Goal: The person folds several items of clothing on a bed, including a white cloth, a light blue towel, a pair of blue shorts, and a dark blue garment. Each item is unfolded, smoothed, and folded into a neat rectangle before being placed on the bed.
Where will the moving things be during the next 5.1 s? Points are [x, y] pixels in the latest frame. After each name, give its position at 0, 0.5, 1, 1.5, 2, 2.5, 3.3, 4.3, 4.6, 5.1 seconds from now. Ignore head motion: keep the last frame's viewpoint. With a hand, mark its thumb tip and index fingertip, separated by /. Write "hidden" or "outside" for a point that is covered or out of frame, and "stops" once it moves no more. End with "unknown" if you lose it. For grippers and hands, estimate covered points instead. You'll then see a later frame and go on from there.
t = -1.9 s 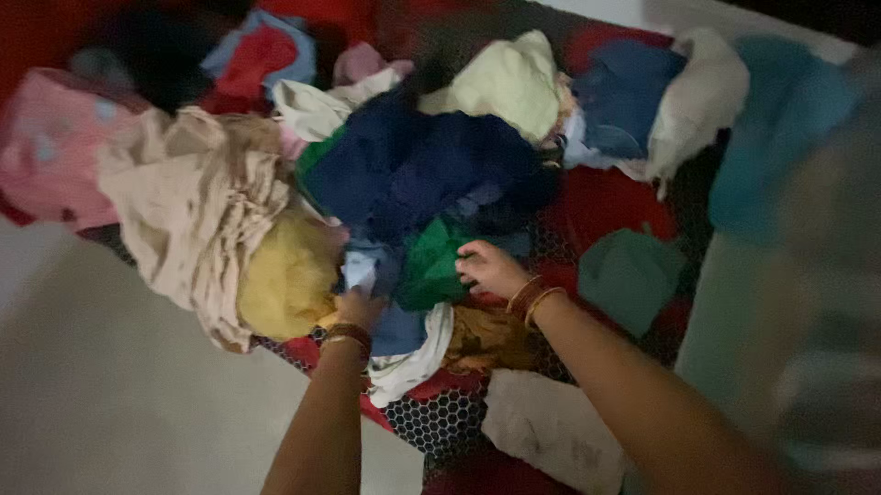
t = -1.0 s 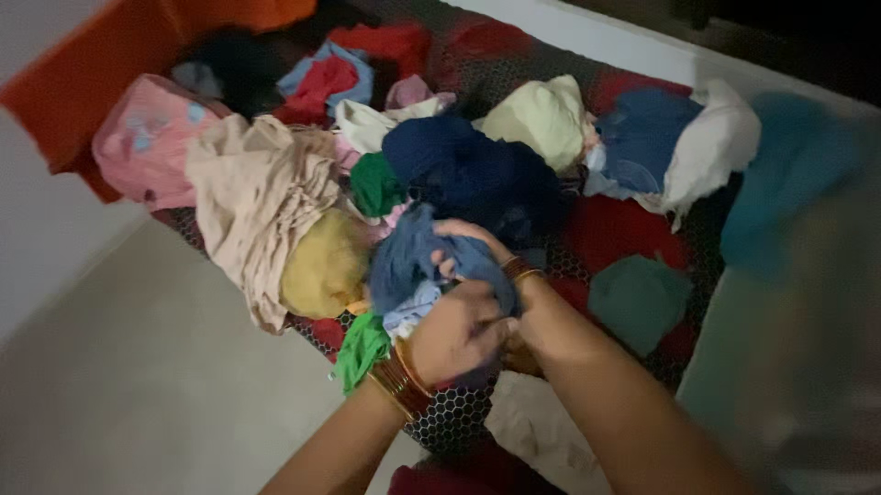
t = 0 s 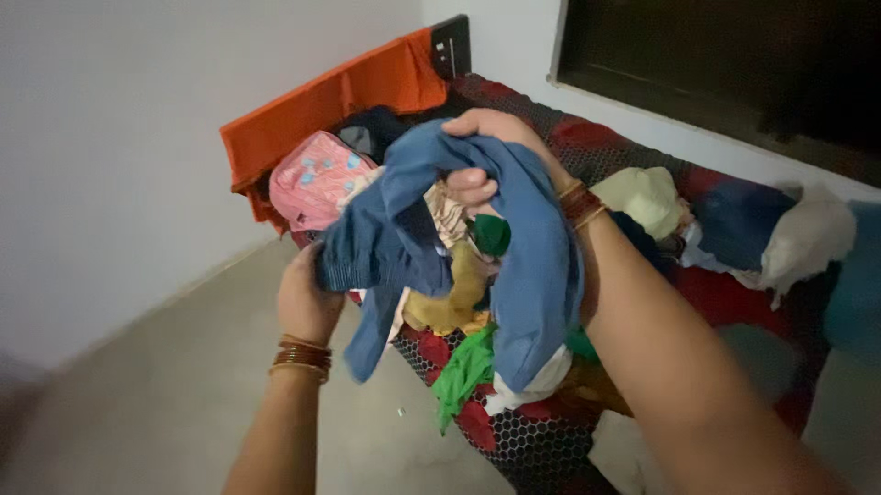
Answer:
blue elastic-waist child's pants: [447, 206] [355, 395] [281, 405] [254, 369] [338, 333] [336, 304] [366, 320] [385, 291] [399, 328] [411, 339]
left hand: [339, 273]/[320, 237] [273, 307]/[263, 298] [240, 318]/[224, 319] [142, 347]/[152, 331] [172, 342]/[195, 326] [295, 221]/[284, 214] [252, 214]/[267, 183] [293, 230]/[305, 245] [333, 291]/[350, 282] [354, 287]/[357, 304]
right hand: [452, 127]/[461, 156] [439, 275]/[440, 272] [369, 385]/[348, 320] [351, 278]/[349, 263] [366, 235]/[365, 220] [345, 247]/[380, 223] [374, 273]/[377, 232] [445, 220]/[461, 247] [450, 200]/[420, 213] [464, 254]/[448, 262]

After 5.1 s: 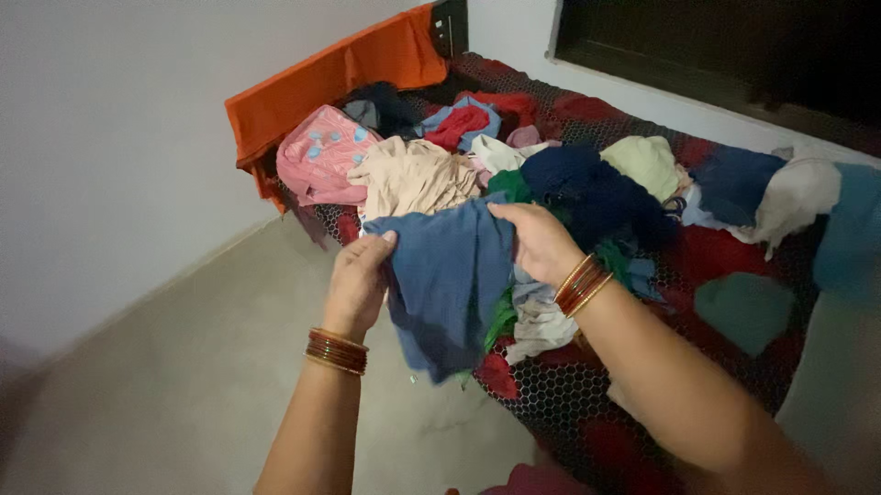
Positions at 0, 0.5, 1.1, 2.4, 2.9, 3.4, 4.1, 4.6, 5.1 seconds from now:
blue elastic-waist child's pants: [443, 282] [416, 287] [430, 320] [577, 280] [694, 248] [692, 247] [698, 250] [691, 275] [691, 275]
left hand: [390, 233]/[392, 249] [353, 237]/[347, 230] [367, 258]/[369, 259] [501, 246]/[539, 233] [645, 239]/[670, 225] [641, 231]/[647, 241] [668, 236]/[658, 222] [635, 251]/[618, 237] [632, 219]/[635, 217]
right hand: [492, 202]/[476, 210] [481, 219]/[504, 241] [411, 271]/[432, 247] [586, 213]/[604, 163] [669, 293]/[682, 218] [741, 247]/[711, 249] [719, 247]/[727, 251] [700, 251]/[715, 248] [675, 230]/[680, 223]

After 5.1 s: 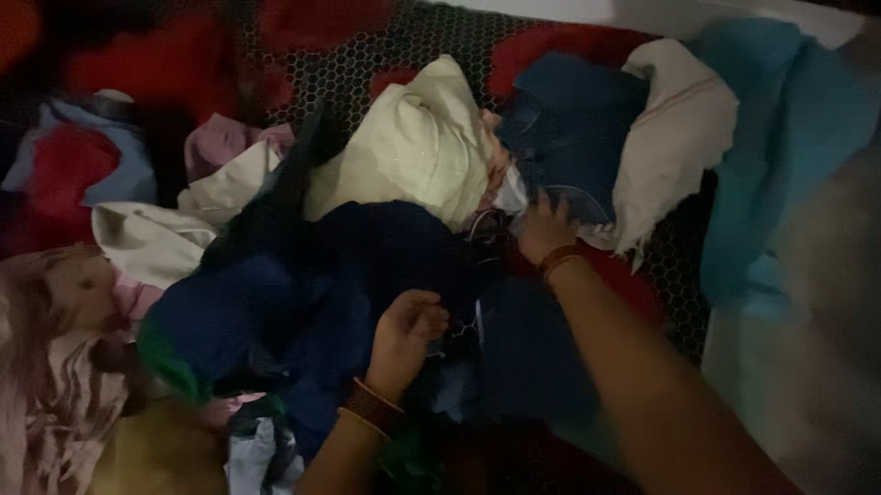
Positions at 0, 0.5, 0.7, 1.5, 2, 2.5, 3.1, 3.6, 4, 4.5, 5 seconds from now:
blue denim shorts: [569, 135] [634, 106] [683, 146] outside outside outside outside outside outside outside outside
left hand: [431, 312]/[437, 298] [407, 312]/[414, 299] [441, 355]/[395, 288] outside outside unknown
right hand: [520, 231]/[528, 205] [664, 92]/[738, 77] [786, 37]/outside outside outside unknown

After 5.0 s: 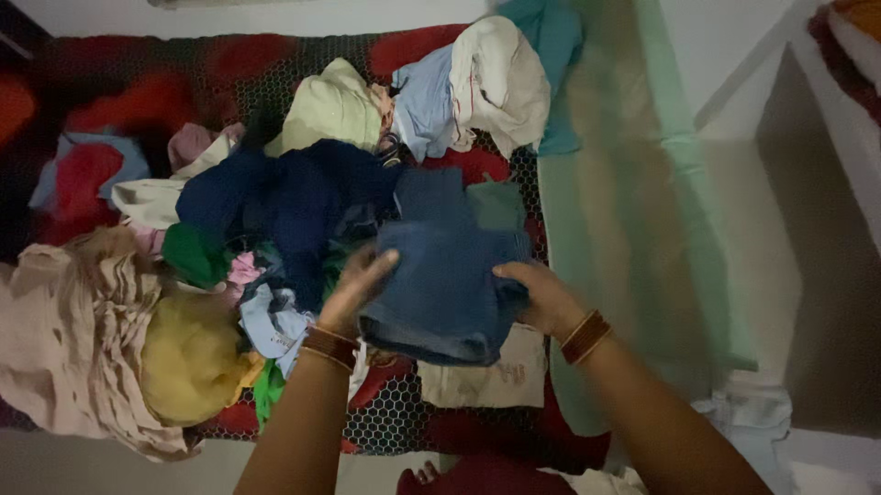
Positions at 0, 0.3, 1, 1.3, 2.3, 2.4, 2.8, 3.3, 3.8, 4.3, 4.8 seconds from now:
blue denim shorts: [445, 292] [463, 291] [497, 281] [515, 287] [555, 266] [555, 266] [555, 266] [555, 266] [555, 266] hidden hidden
long navy fringed scarf: [289, 203] [289, 203] [289, 203] [289, 203] [287, 206] [288, 223] [56, 485] outside outside outside outside
left hand: [399, 280]/[381, 242] [419, 298]/[419, 286] [454, 293]/[455, 271] [456, 309]/[430, 282] [267, 259]/[261, 261] [232, 293]/[230, 288] outside outside outside outside outside
right hand: [496, 265]/[479, 262] [513, 245]/[507, 259] [530, 275]/[541, 263] [545, 283]/[558, 284] [403, 260]/[397, 225] [380, 260]/[374, 209] [306, 323]/[297, 279] [113, 415]/[90, 396] outside [112, 472]/[39, 465] [147, 411]/[151, 403]

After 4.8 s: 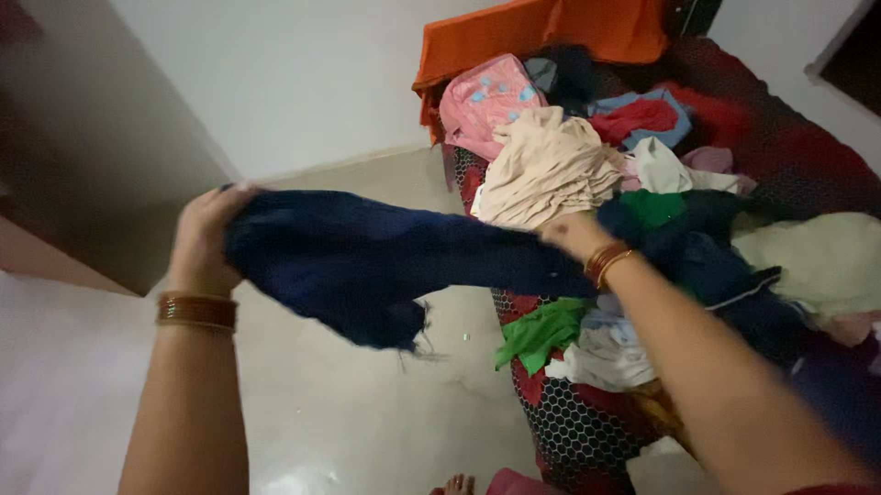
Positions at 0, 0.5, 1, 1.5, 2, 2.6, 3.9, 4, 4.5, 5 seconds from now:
long navy fringed scarf: [379, 261] [408, 221] [359, 273] [388, 250] [368, 291] [266, 251] [389, 290] [390, 291] [386, 279] [367, 276]
left hand: [270, 210]/[268, 195] [232, 232]/[191, 206] [347, 278]/[299, 229] [342, 228]/[328, 209] [306, 170]/[305, 166] outside/[10, 128] [362, 198]/[362, 152] [380, 179]/[385, 158] [352, 144]/[358, 148] [218, 149]/[232, 156]
right hand: [548, 237]/[548, 236] [422, 63]/[428, 71] [305, 100]/[324, 108] [376, 107]/[381, 105] [337, 214]/[336, 185] [522, 199]/[526, 193] [379, 163]/[384, 152] [362, 168]/[371, 165] [454, 194]/[444, 172] [452, 204]/[455, 196]

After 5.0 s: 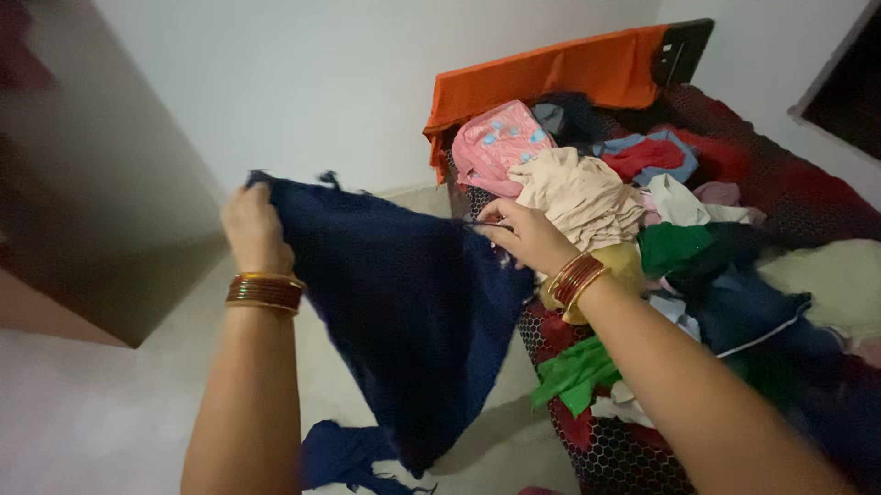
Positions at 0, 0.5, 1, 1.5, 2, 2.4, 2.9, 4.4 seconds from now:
long navy fringed scarf: [406, 309] [345, 361] [408, 320] [447, 328] [438, 317] [453, 303] [435, 316] [447, 313]
left hand: [259, 190]/[270, 196] [241, 200]/[246, 201] [396, 210]/[386, 211] [398, 234]/[402, 245] [428, 250]/[426, 241] [360, 301]/[352, 305] [362, 244]/[359, 246] [436, 181]/[440, 189]
right hand: [490, 235]/[490, 227] [543, 240]/[547, 226] [411, 210]/[405, 211] [481, 185]/[474, 187] [482, 180]/[482, 177] [579, 115]/[582, 117] [534, 162]/[527, 161] [437, 209]/[444, 204]

